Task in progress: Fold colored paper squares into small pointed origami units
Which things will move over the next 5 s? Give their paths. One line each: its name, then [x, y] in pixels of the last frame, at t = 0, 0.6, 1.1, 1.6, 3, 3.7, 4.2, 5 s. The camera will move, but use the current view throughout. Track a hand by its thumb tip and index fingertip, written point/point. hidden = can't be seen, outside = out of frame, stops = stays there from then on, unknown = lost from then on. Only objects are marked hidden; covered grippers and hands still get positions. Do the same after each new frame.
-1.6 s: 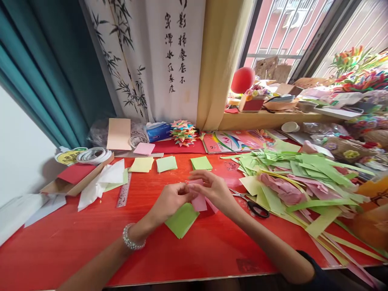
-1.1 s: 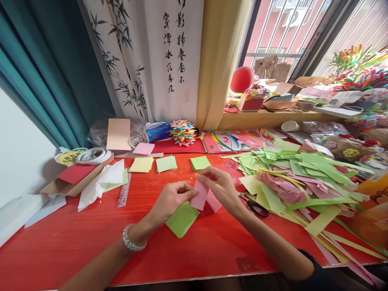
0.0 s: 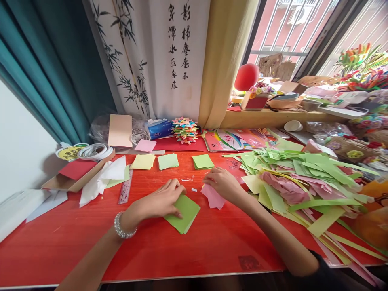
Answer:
pink paper square: [210, 191] [223, 180] stops
bright green paper square: [184, 213] [181, 209] [181, 198] [178, 174] [196, 188] [199, 189] [203, 199] [202, 193]
left hand: [184, 216]/[186, 199] [178, 191]/[175, 197] [179, 192]/[179, 187] [173, 171]/[172, 174] [193, 180]/[192, 184] [194, 179]/[192, 186] [200, 187]/[196, 193] [202, 189]/[194, 198]
right hand: [206, 179]/[204, 183] [226, 162]/[225, 161] [209, 168]/[204, 173] [203, 174]/[200, 177] [199, 178]/[205, 189] [201, 176]/[206, 188] [197, 180]/[196, 184] [203, 173]/[202, 181]

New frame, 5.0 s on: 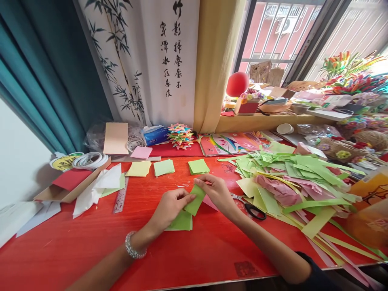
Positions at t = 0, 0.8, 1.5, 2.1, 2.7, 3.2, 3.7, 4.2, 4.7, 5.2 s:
bright green paper square: [195, 200] [194, 203] [219, 180] [216, 174] stops
bright green paper square: [181, 220] [181, 220] [179, 209] [178, 211] [177, 189] [187, 179] [194, 174] [188, 191] stops
left hand: [195, 195]/[188, 204] [194, 197]/[194, 206] [183, 208]/[181, 190] [181, 206]/[176, 195] [179, 175]/[177, 178] [180, 175]/[184, 166] [184, 191]/[201, 184] [191, 180]/[190, 178] [190, 180]/[191, 181] [191, 183]/[191, 184]
right hand: [197, 179]/[196, 186] [194, 182]/[197, 190] [223, 167]/[223, 172] [215, 165]/[210, 169] [195, 180]/[191, 182] [197, 180]/[194, 181] [205, 171]/[200, 173] [196, 181]/[193, 180] [196, 180]/[196, 181] [197, 179]/[200, 185]

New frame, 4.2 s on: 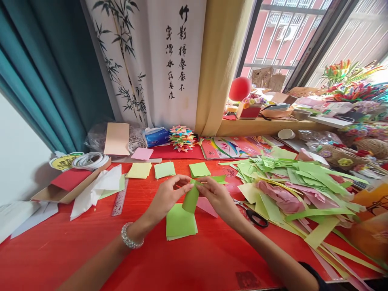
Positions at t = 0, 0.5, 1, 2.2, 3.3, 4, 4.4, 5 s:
bright green paper square: [191, 197] [192, 199] [192, 199] [192, 197] [200, 203] [200, 204] [218, 179] [220, 182]
left hand: [193, 185]/[192, 182] [192, 185]/[193, 186] [193, 187]/[193, 188] [196, 192]/[191, 198] [198, 196]/[200, 202] [199, 197]/[203, 192] [194, 199]/[197, 190] [175, 210]/[174, 208]
right hand: [198, 185]/[195, 185] [198, 185]/[199, 186] [200, 184]/[202, 190] [200, 177]/[201, 183] [204, 183]/[203, 187] [203, 182]/[206, 189] [224, 168]/[223, 172] [226, 167]/[222, 164]

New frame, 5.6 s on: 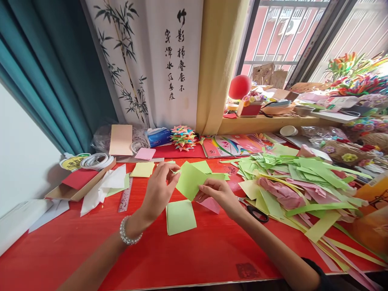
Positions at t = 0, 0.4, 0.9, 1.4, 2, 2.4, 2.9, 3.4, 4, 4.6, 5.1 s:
bright green paper square: [190, 180] [198, 175] [193, 179] [199, 180] [195, 196] [195, 198] [197, 194] [197, 191] [198, 197] [201, 201] [200, 199]
left hand: [179, 173]/[180, 170] [189, 194]/[198, 191] [179, 176]/[186, 175] [195, 197]/[204, 189] [193, 184]/[193, 186] [192, 183]/[191, 188] [196, 187]/[193, 192] [198, 193]/[196, 197] [194, 184]/[193, 190] [200, 195]/[198, 199] [200, 193]/[192, 201]
right hand: [199, 185]/[199, 194] [203, 177]/[199, 182] [200, 181]/[195, 186] [202, 180]/[201, 192] [197, 185]/[203, 196] [198, 186]/[204, 198] [203, 182]/[203, 190] [205, 179]/[206, 189] [202, 181]/[208, 193] [202, 182]/[204, 190] [204, 180]/[203, 186]

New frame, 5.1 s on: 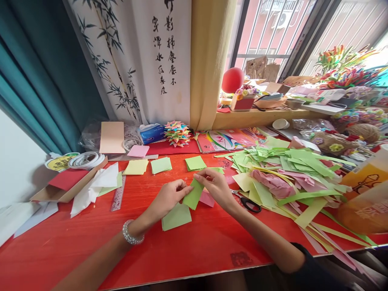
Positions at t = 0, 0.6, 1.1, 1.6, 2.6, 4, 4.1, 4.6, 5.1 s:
bright green paper square: [193, 194] [196, 189] [193, 186] [198, 182] [208, 170] stops
pale green paper square: [177, 217] [177, 217] [177, 217] [177, 217] [180, 184] [192, 185] [191, 189] [189, 193] [189, 194]
left hand: [193, 188]/[186, 196] [192, 187]/[190, 190] [189, 183]/[190, 188] [189, 186]/[192, 189] [185, 186]/[183, 177] [187, 179]/[189, 169] [188, 179]/[189, 177] [188, 181]/[186, 186] [187, 181]/[187, 183]
right hand: [197, 175]/[197, 181] [200, 171]/[198, 177] [200, 171]/[200, 178] [209, 165]/[209, 171] [195, 181]/[193, 180] [198, 175]/[197, 180] [196, 179]/[199, 187] [193, 181]/[198, 189] [191, 183]/[198, 188]

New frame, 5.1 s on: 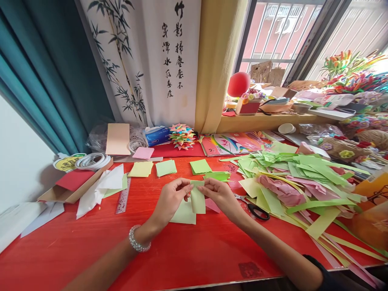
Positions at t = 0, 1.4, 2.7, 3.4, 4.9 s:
pale green paper square: [198, 198] [199, 189] [194, 205] [229, 177] [225, 176]
pale green paper square: [184, 213] [184, 213] [184, 213] [182, 211] [196, 186]
left hand: [195, 184]/[194, 187] [200, 190]/[192, 197] [200, 188]/[197, 198] [184, 217]/[184, 197] [192, 182]/[194, 177]
right hand: [199, 186]/[205, 192] [203, 180]/[205, 185] [196, 185]/[201, 196] [225, 161]/[221, 167] [203, 177]/[202, 186]

